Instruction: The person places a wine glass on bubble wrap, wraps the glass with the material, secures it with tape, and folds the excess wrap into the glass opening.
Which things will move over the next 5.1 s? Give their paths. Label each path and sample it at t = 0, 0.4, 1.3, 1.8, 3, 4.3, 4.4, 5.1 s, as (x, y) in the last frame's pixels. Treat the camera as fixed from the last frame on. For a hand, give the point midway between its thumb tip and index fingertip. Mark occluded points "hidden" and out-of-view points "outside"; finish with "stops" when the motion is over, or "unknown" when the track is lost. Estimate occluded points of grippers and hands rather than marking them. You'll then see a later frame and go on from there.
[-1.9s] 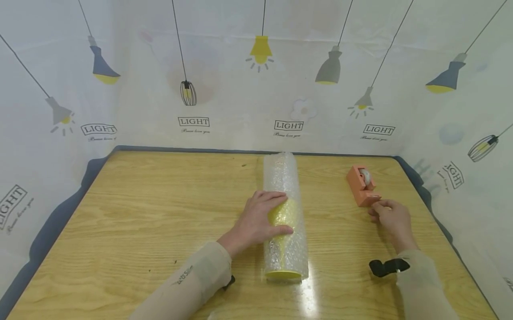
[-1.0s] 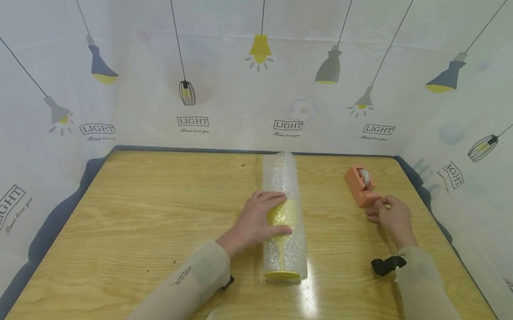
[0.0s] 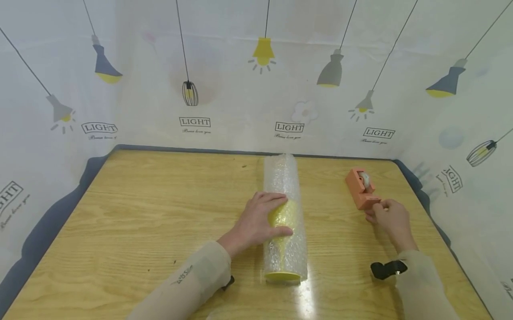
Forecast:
piece of clear tape: hidden (374, 204) (343, 208) (322, 207) (289, 209) hidden hidden hidden
right hand: (371, 206) (371, 209) (341, 209) (321, 206) (293, 212) stops

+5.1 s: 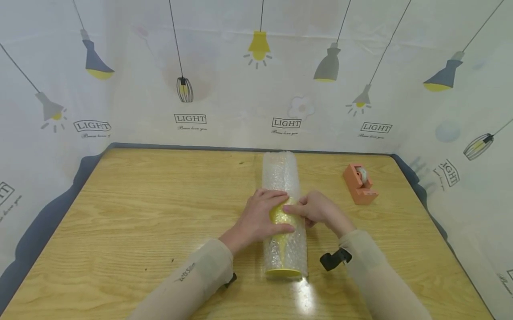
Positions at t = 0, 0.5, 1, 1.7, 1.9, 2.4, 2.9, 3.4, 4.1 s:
yellow wine glass in bubble wrap: (284, 217) (283, 217) (283, 217) (280, 216) (280, 216) (279, 217) (278, 215) (276, 198) (275, 179)
left hand: (291, 209) (291, 209) (289, 209) (285, 208) (283, 207) (275, 206) (274, 209) (272, 194) (269, 181)
right hand: (292, 210) (294, 210) (294, 211) (291, 205) (289, 205) (286, 207) (284, 204) (283, 190) (282, 178)

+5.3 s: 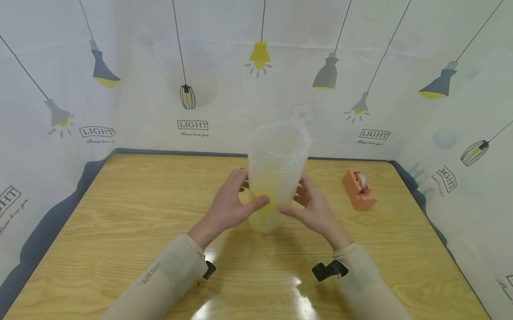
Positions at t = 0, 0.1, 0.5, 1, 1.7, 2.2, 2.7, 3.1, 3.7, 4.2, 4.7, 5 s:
yellow wine glass in bubble wrap: (273, 184) (273, 184) (273, 184) (271, 188) (270, 192) (270, 193) (267, 192) stops
left hand: (266, 184) (266, 183) (265, 184) (260, 182) (254, 187) (263, 176) (262, 173) (262, 174) (263, 176) (265, 178) stops
right hand: (283, 187) (283, 184) (281, 179) (280, 177) (278, 176) (278, 177) (282, 178) (283, 181) (273, 185) (274, 183) stops

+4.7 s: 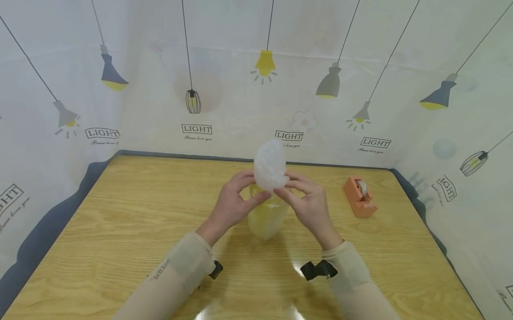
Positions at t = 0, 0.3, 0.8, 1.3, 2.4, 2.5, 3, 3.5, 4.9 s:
right hand: (276, 186) (278, 186) (279, 188) (279, 189) (277, 192) (276, 191) (278, 184) (279, 176) (274, 179)

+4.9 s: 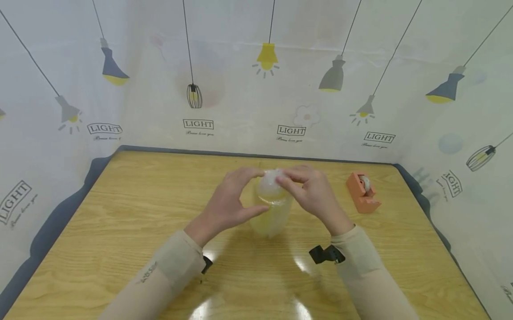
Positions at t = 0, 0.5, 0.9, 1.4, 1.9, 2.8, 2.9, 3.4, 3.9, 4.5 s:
left hand: (268, 189) (267, 195) (267, 198) (266, 200) stops
right hand: (276, 175) (276, 177) (275, 183) (273, 188) (276, 188) (276, 184) (276, 184) (273, 187) (273, 196) (271, 198)

